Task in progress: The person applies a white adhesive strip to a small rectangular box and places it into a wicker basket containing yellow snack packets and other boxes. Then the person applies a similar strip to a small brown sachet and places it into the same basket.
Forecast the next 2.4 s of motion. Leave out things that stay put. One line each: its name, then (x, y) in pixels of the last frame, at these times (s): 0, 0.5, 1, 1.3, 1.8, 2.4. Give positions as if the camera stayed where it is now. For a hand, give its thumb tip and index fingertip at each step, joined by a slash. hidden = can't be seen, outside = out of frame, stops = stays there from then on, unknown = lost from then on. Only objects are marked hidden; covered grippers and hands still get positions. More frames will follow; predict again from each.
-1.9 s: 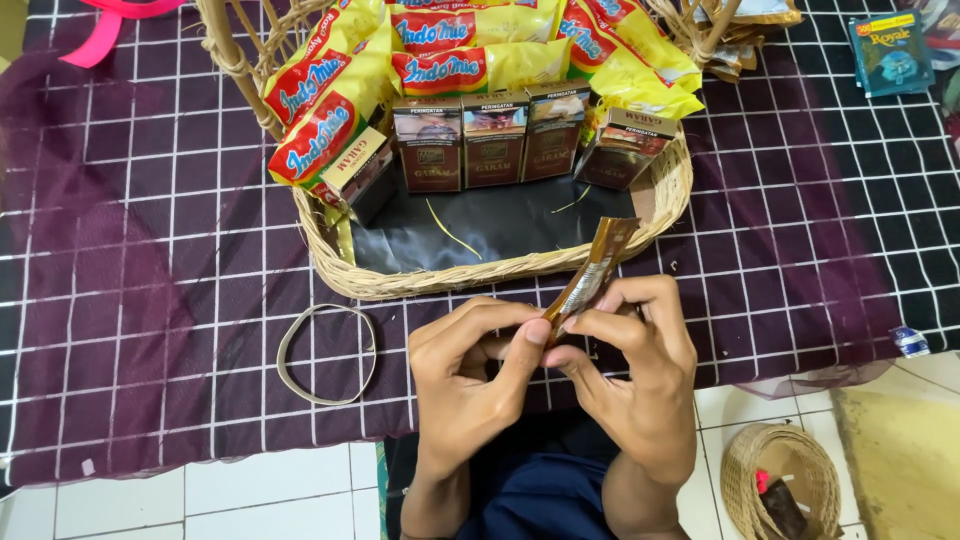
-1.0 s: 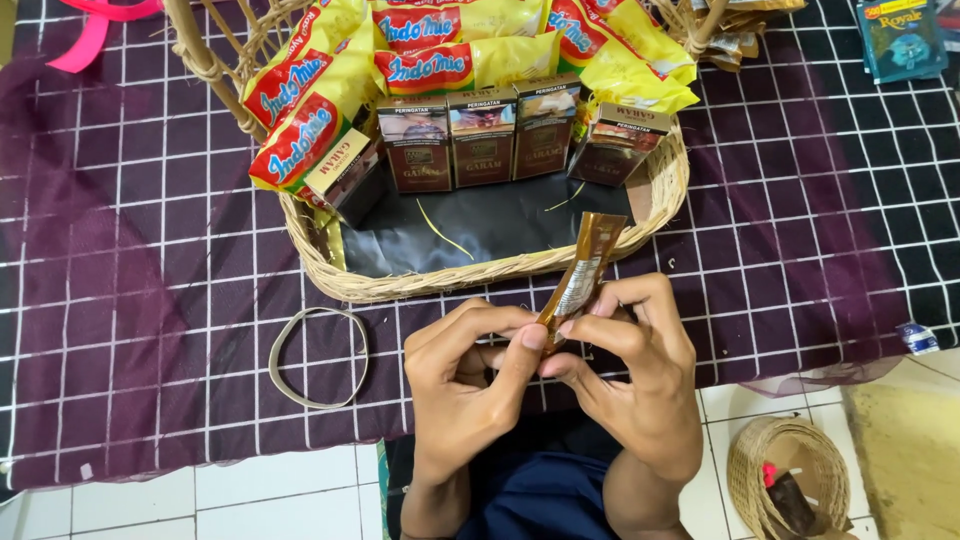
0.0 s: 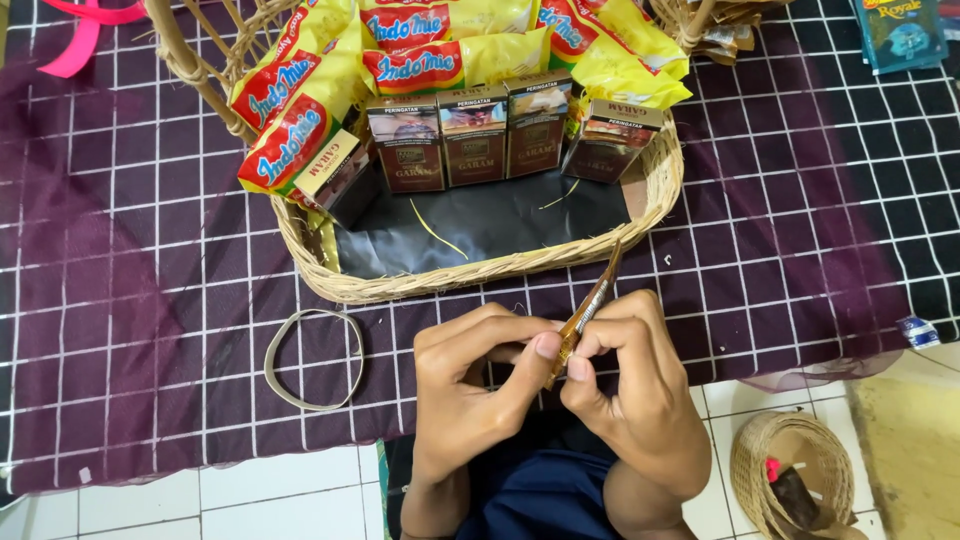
brown coffee sachet: (590, 307) (574, 303) (564, 295) (554, 295) (562, 289) (582, 289)
white tape backing strip: hidden (569, 352) (619, 354) hidden hidden hidden
left hand: (554, 331)/(562, 334) (541, 324)/(548, 324) (501, 317)/(510, 325) (486, 320)/(497, 325) (506, 325)/(508, 329) (511, 358)/(497, 335)
right hand: (571, 356)/(585, 351) (572, 360)/(587, 347) (632, 374)/(649, 349) (794, 480)/(788, 433) (896, 438)/(833, 434) (594, 319)/(580, 272)

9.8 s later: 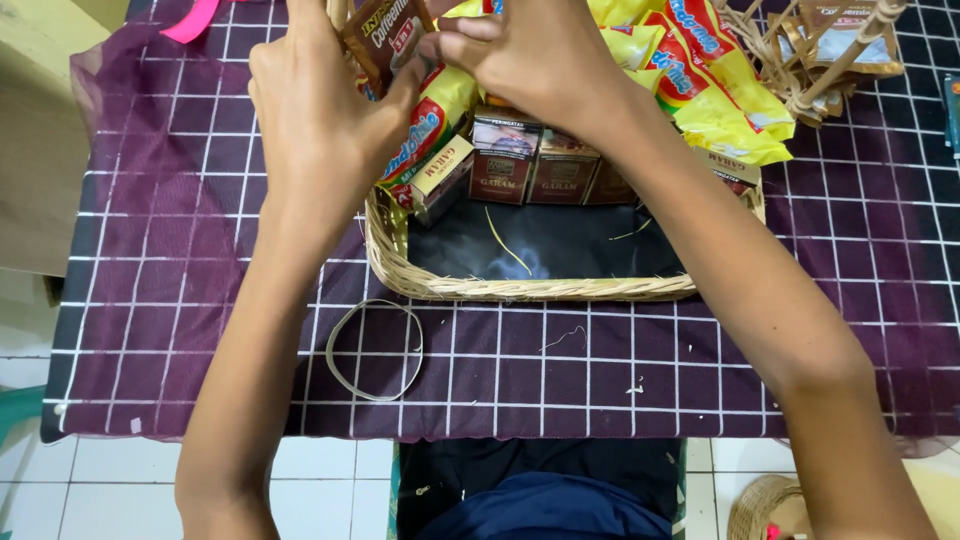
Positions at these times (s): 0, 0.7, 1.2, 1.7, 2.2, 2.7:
left hand: (418, 54)/(344, 8) (393, 47)/(344, 15) (382, 56)/(315, 5) (382, 58)/(318, 22) (404, 74)/(386, 24) (392, 58)/(354, 55)
right hand: (433, 49)/(452, 40) (417, 40)/(428, 26) (454, 55)/(428, 57) (473, 48)/(421, 41) (440, 48)/(416, 48) (426, 49)/(429, 44)

